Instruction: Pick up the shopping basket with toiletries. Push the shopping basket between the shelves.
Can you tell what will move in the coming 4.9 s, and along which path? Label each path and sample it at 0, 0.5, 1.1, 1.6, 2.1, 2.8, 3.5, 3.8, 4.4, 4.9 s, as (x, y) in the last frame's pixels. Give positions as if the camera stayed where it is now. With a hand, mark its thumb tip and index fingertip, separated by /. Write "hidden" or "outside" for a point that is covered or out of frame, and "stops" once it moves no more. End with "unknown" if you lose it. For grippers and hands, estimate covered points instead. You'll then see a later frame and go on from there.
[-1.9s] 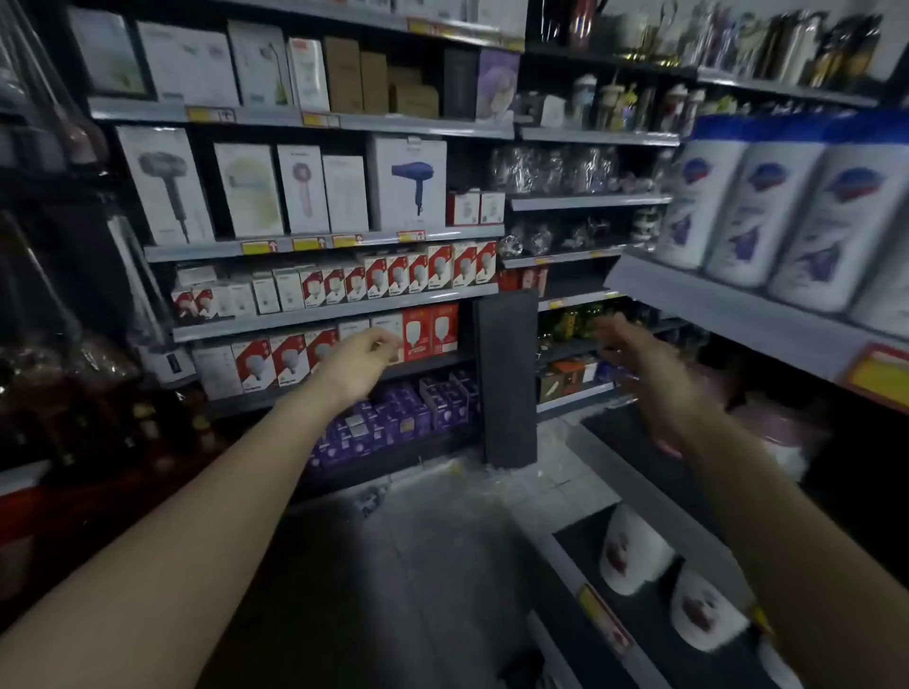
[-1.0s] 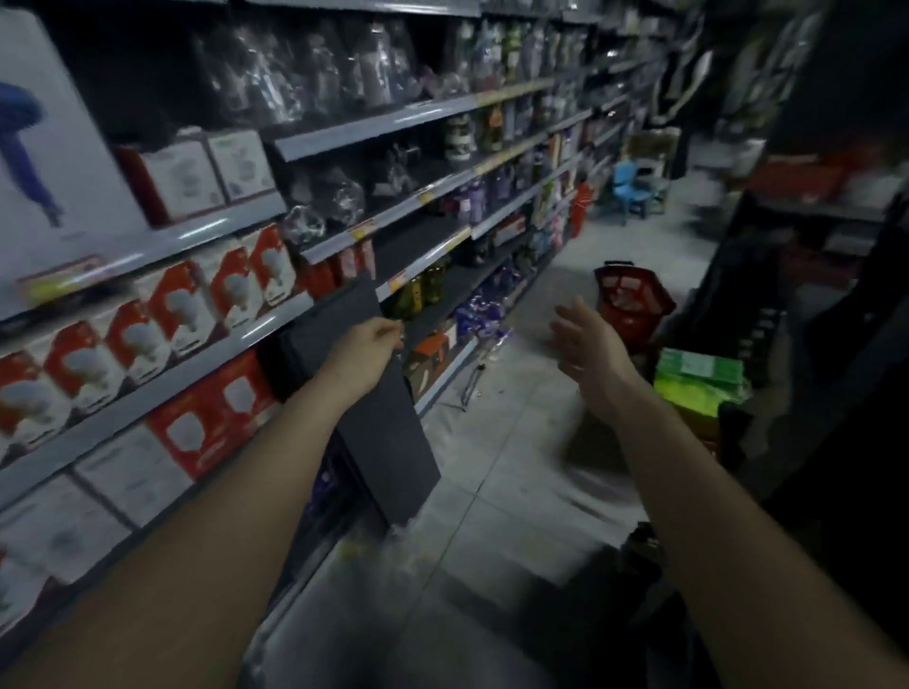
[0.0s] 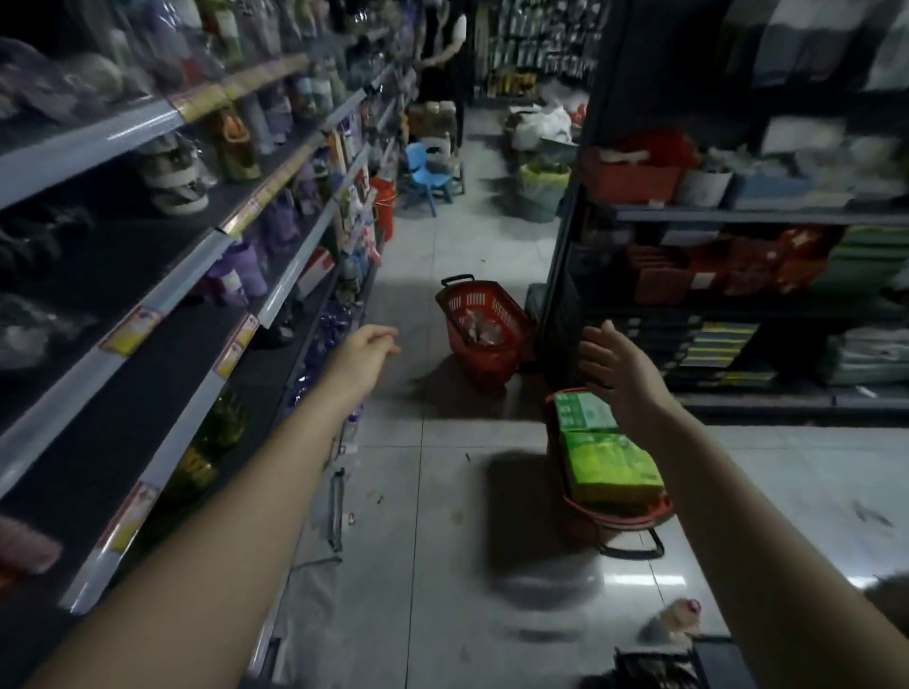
red shopping basket: (484, 328) (484, 328) (484, 328) (484, 328) (484, 328) (483, 335) (465, 333) (464, 327) (468, 267) (480, 273)
left hand: (387, 337)/(397, 331) (393, 217)/(403, 228) (436, 187)/(438, 199) (449, 223)/(449, 231) (449, 295)/(436, 293) (451, 313)/(436, 300) (444, 307)/(435, 303) (441, 297)/(434, 292) (445, 228)/(442, 223) (480, 214)/(489, 214)
right hand: (600, 323)/(581, 328) (518, 222)/(515, 234) (509, 189)/(508, 201) (505, 219)/(506, 228) (503, 279)/(505, 284) (508, 307)/(513, 310) (498, 308)/(505, 314) (499, 301)/(505, 307) (514, 242)/(523, 251) (530, 257)/(538, 272)

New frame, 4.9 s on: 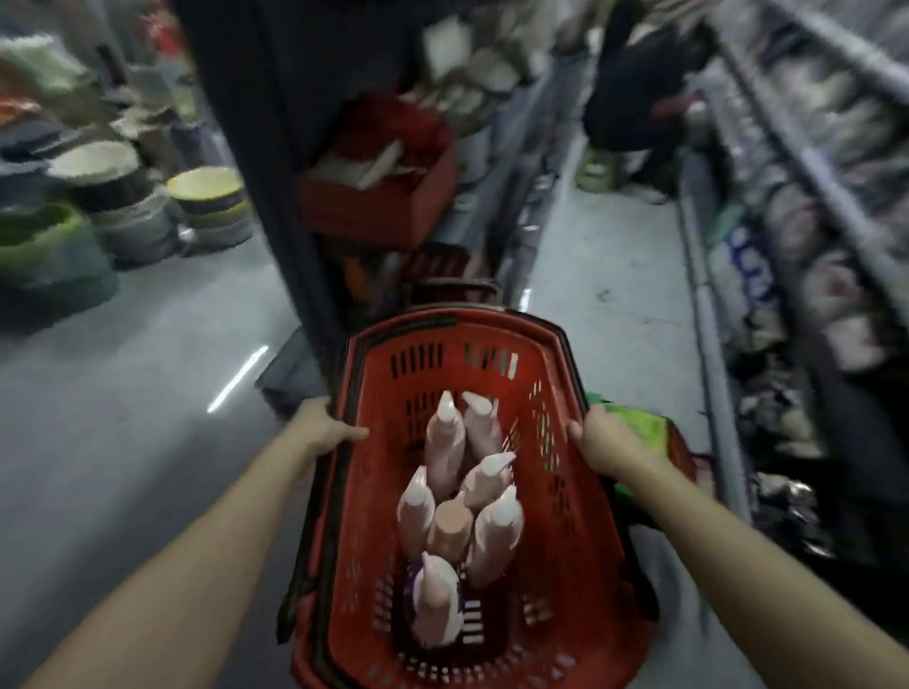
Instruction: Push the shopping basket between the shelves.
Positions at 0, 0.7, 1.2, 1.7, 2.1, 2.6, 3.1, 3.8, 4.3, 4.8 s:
red shopping basket: (466, 504) outside outside outside outside outside outside outside outside outside
left hand: (369, 442)/(355, 419) outside outside outside outside outside outside outside outside outside
right hand: (573, 419)/(595, 421) outside outside unknown

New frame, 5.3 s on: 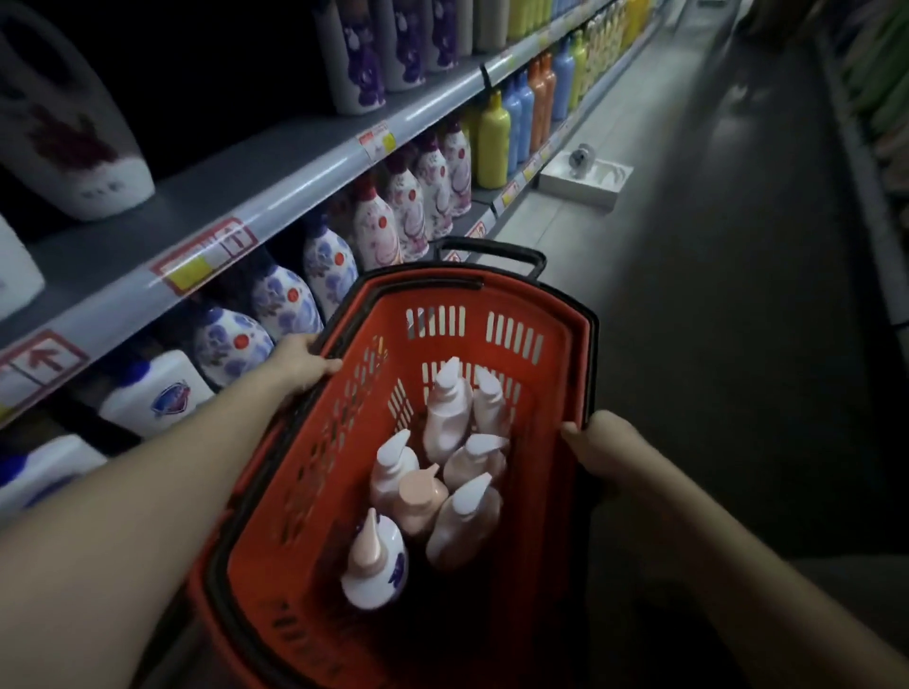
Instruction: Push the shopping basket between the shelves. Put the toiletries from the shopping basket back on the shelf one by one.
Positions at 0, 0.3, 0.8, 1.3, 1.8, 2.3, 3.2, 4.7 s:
red shopping basket: (419, 483) (409, 496) (406, 501) (416, 382) stops
white pump bottle with purple flower label: (393, 475) (393, 475) (393, 475) (377, 485) (361, 463) (294, 311) (159, 269) outside
left hand: (342, 366)/(337, 354) (340, 362)/(335, 348) (336, 360)/(327, 328) (404, 469)/(386, 450) (363, 424)/(352, 413) (263, 186)/(276, 181) (140, 100)/(162, 126) unknown
right hand: (563, 418)/(581, 438) (548, 441)/(560, 465) (499, 395)/(511, 332) (416, 422)/(396, 379) (404, 433)/(396, 390) (287, 407)/(323, 272) (131, 264)/(184, 225) outside

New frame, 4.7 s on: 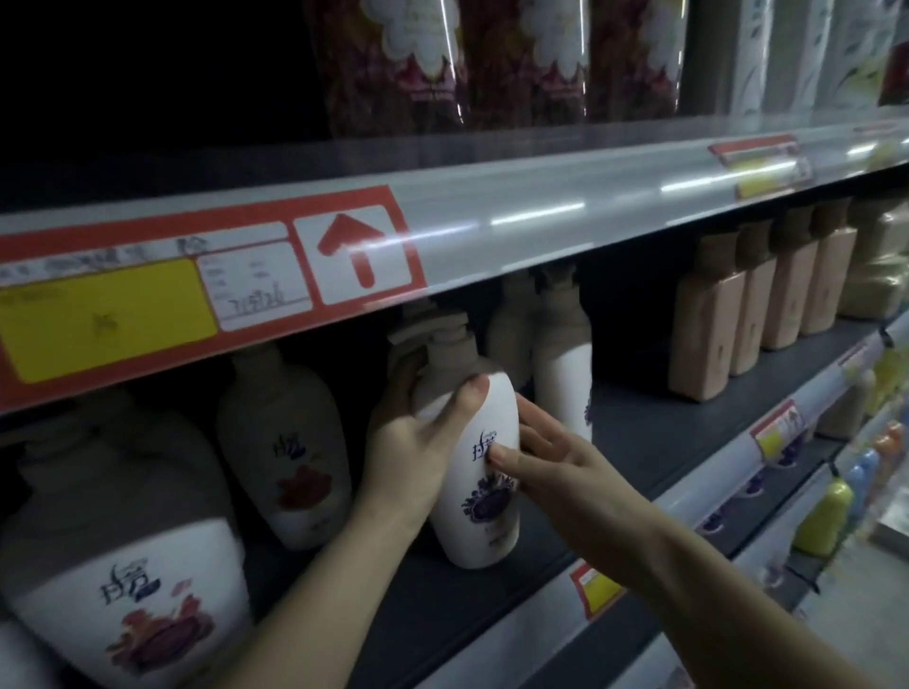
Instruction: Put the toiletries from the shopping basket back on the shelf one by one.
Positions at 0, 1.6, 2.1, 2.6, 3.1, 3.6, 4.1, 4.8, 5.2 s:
white pump bottle with purple flower label: (470, 455) (447, 426) stops
purple and white LUX pump bottle: outside outside outside outside outside outside outside (821, 644) (765, 609)
left hand: (488, 376)/(471, 356) (553, 598)/(463, 544) outside outside outside outside outside (831, 593)/(727, 545) (766, 587)/(697, 559)
right hand: (485, 461)/(474, 394) (594, 634)/(567, 537) outside outside outside outside outside (822, 624)/(778, 571) (773, 669)/(741, 601)

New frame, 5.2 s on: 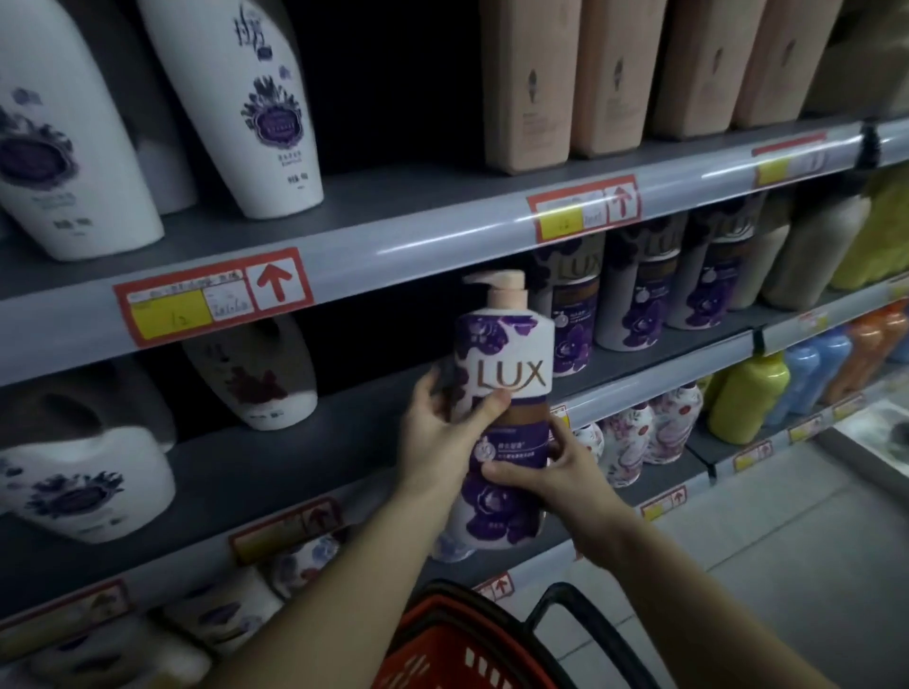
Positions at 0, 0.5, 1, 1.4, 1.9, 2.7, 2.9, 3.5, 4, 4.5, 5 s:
purple and white LUX pump bottle: (501, 422) (487, 355) (481, 333) (478, 321) (473, 323) (475, 339) stops
left hand: (511, 400)/(466, 371) (492, 445)/(439, 352) (481, 412)/(431, 336) (496, 397)/(439, 337) (487, 391)/(434, 340) outside outside outside (250, 659)/outside outside outside
right hand: (483, 480)/(502, 420) (466, 404)/(487, 353) (463, 386)/(491, 327) (470, 373)/(488, 323) (457, 366)/(502, 315) (416, 636)/(417, 590) (429, 677)/(431, 622) outside outside outside outside

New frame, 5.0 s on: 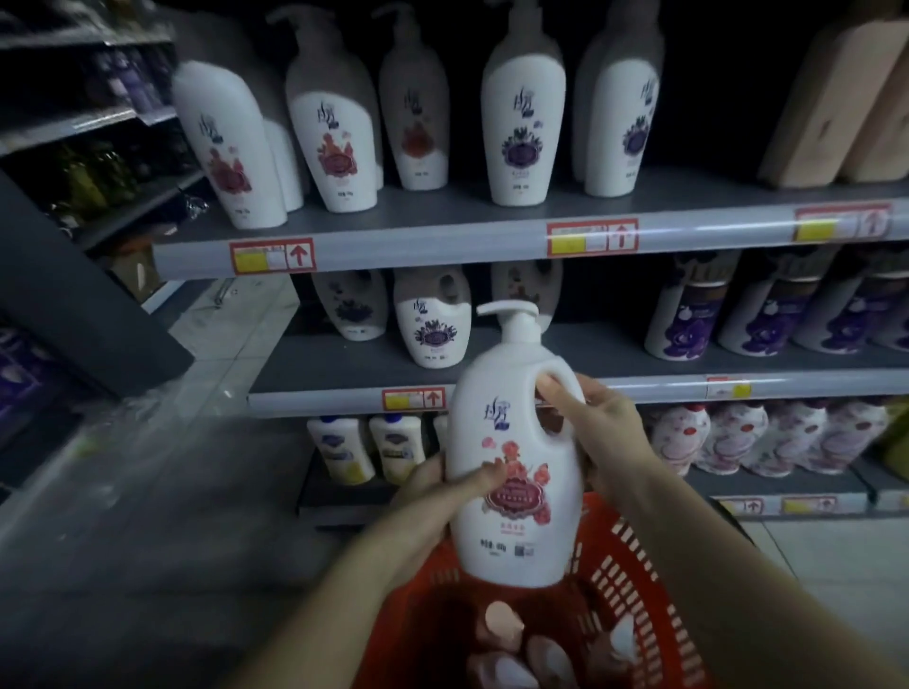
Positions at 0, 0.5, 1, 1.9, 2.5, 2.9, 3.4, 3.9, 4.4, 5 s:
white handled pump bottle with red flower label: (514, 462) (550, 411) (543, 338) (529, 307) (526, 315) stops
peach square pump bottle: (498, 627) (498, 627) (498, 627) (498, 627) (498, 627) (498, 627) (505, 632) (500, 571) (539, 472) (677, 424)
left hand: (508, 476)/(506, 456) (556, 412)/(539, 404) (543, 338)/(527, 326) (528, 327)/(504, 302) (526, 402)/(500, 364) (534, 560)/(523, 516) (506, 628)/(515, 594) (502, 520)/(481, 511) (552, 400)/(517, 431) (667, 446)/(661, 395)
right hand: (539, 380)/(529, 379) (589, 373)/(573, 370) (543, 341)/(557, 324) (538, 329)/(552, 302) (535, 411)/(566, 367) (537, 540)/(559, 489) (507, 592)/(521, 550) (517, 590)/(519, 550) (522, 501)/(561, 461) (692, 390)/(671, 388)

